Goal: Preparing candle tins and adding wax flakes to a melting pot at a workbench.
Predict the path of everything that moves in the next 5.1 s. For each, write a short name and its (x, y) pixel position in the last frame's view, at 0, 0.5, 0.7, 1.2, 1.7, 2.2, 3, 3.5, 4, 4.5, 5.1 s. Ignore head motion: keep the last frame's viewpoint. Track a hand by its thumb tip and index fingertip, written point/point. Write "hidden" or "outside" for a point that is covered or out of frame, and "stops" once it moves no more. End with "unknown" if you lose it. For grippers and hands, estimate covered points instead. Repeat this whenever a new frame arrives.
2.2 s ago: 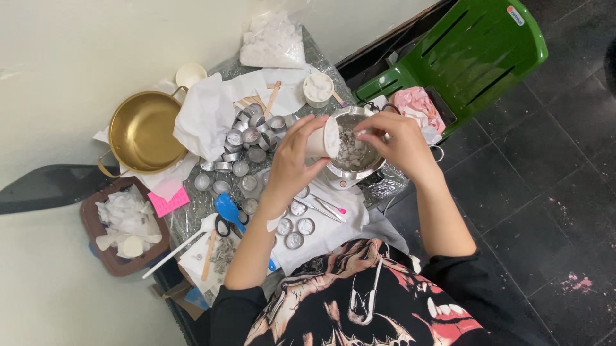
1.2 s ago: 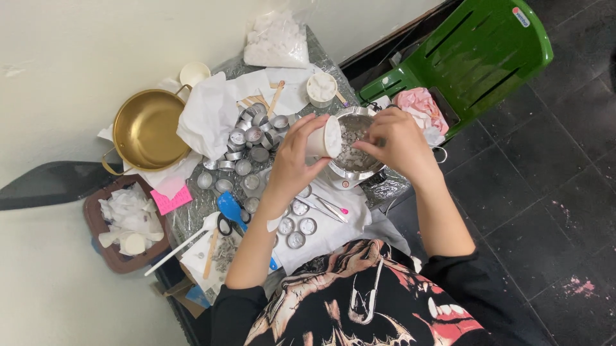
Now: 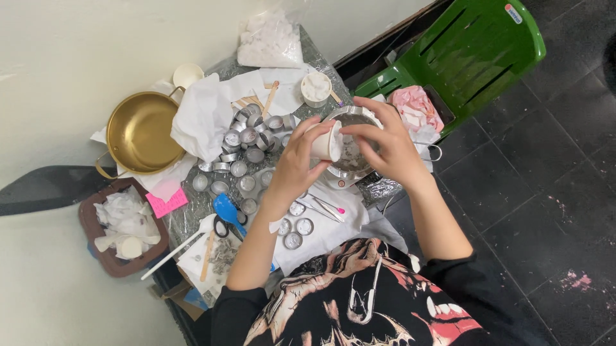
white paper cup of wax flakes: (326, 141) (327, 138) (326, 136) (326, 135) (322, 134) (319, 135) (310, 139) (305, 138) (299, 140) (296, 144) (303, 145)
left hand: (333, 163)/(327, 128) (334, 159)/(327, 128) (335, 157)/(327, 123) (332, 156)/(323, 122) (332, 156)/(317, 123) (332, 156)/(312, 121) (326, 159)/(292, 123) (318, 155)/(285, 121) (312, 157)/(271, 121) (306, 160)/(268, 123) (313, 165)/(276, 125)
right hand: (360, 142)/(347, 131) (360, 147)/(341, 140) (361, 140)/(353, 130) (364, 143)/(359, 133) (358, 145)/(357, 138) (358, 140)/(359, 134) (367, 141)/(353, 134) (364, 131)/(364, 124) (360, 148)/(362, 142) (384, 150)/(362, 140) (349, 149)/(350, 137)

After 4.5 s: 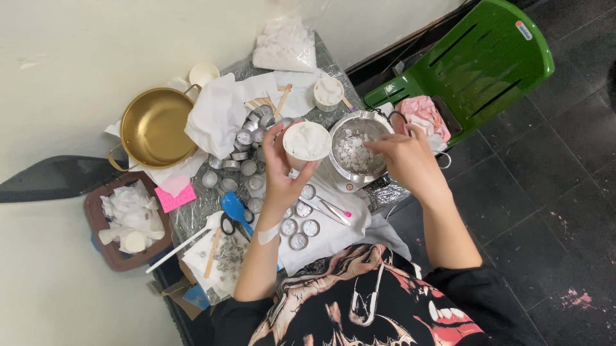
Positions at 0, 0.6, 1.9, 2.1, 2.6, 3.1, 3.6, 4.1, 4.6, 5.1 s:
white paper cup of wax flakes: (306, 144) (313, 146) (202, 218) (195, 225) (175, 227) (206, 213) (302, 167) (337, 157) (333, 154) (330, 154)
thin metal spatula: (326, 213) (326, 213) (326, 213) (326, 213) (326, 213) (310, 200) (335, 172) (359, 158) (368, 151) (358, 153)
left hand: (315, 161)/(280, 123) (322, 166)/(288, 125) (228, 227)/(181, 210) (222, 232)/(174, 217) (202, 230)/(158, 222) (231, 219)/(185, 205) (319, 182)/(292, 148) (347, 178)/(329, 136) (343, 175)/(326, 134) (342, 172)/(321, 133)
right hand: (391, 155)/(370, 144) (358, 151)/(360, 140) (349, 145)/(322, 112) (345, 123)/(353, 121) (321, 178)/(317, 172) (323, 210)/(323, 202) (363, 179)/(358, 172) (378, 167)/(374, 161) (386, 165)/(385, 161) (383, 167)/(373, 156)

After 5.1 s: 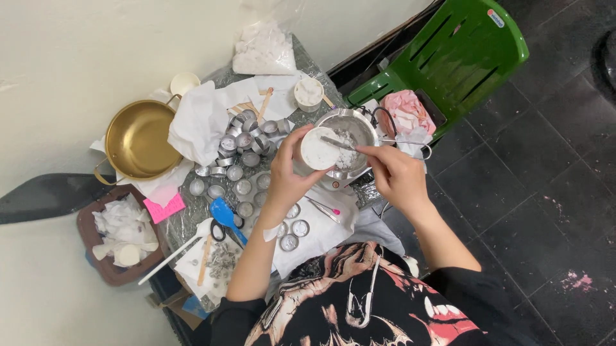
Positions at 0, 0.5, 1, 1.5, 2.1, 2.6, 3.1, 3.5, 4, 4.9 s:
white paper cup of wax flakes: (318, 150) (322, 150) (329, 135) (325, 137) (321, 136) (322, 138) (323, 141) (325, 138) (327, 135) (330, 133)
thin metal spatula: (345, 146) (330, 155) (342, 144) (343, 141) (353, 139) (329, 150) (348, 139) (352, 130) (355, 148) (357, 163)
left hand: (332, 167)/(307, 129) (332, 164)/(309, 133) (341, 153)/(323, 114) (337, 154)/(321, 117) (335, 153)/(311, 117) (331, 154)/(311, 122) (336, 161)/(316, 118) (335, 157)/(318, 115) (336, 152)/(318, 114) (335, 153)/(324, 114)
right hand: (371, 159)/(360, 148) (347, 173)/(340, 165) (362, 156)/(355, 151) (375, 150)/(355, 144) (362, 151)/(356, 144) (343, 168)/(336, 163) (376, 151)/(368, 144) (379, 143)/(368, 135) (369, 163)/(363, 153) (365, 171)/(354, 168)

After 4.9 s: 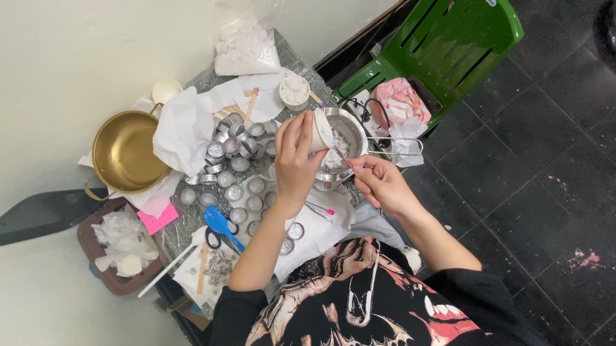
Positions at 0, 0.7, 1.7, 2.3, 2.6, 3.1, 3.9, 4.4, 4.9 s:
white paper cup of wax flakes: (319, 131) (310, 139) (272, 147) (258, 104) (262, 94) (259, 103) stops
thin metal spatula: (346, 161) (347, 154) (356, 146) (367, 153) (369, 159) (372, 156) (362, 124) (357, 138) (367, 140)
left hand: (325, 151)/(310, 112) (319, 159)/(297, 122) (292, 162)/(257, 136) (277, 113)/(240, 96) (280, 100)/(241, 80) (279, 112)/(247, 94) (402, 165)/(410, 150) (367, 165)/(378, 181) (357, 165)/(361, 185)
right hand: (358, 168)/(346, 165) (360, 159)/(344, 160) (374, 155)/(373, 150) (378, 161)/(377, 152) (376, 160)/(379, 154) (381, 155)/(380, 148) (395, 119)/(389, 120) (379, 139)/(379, 134) (391, 138)/(389, 132)

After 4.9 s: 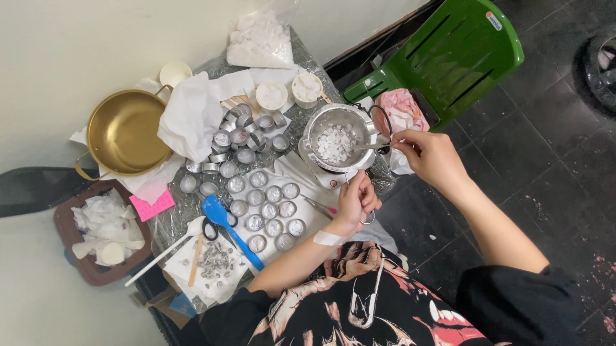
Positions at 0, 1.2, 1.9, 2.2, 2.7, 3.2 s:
thin metal spatula: (372, 146) (366, 134) (350, 146) (345, 144) (335, 145) (324, 146)
left hand: (359, 170)/(360, 190) (348, 211)/(344, 218) (346, 145)/(355, 145) (338, 141)/(348, 141) (322, 134)/(333, 132) (314, 141)/(323, 140)
right hand: (397, 146)/(395, 140) (391, 135)/(381, 135) (356, 151)/(363, 142) (356, 157)/(358, 145) (350, 162)/(359, 157) (360, 147)/(346, 135)

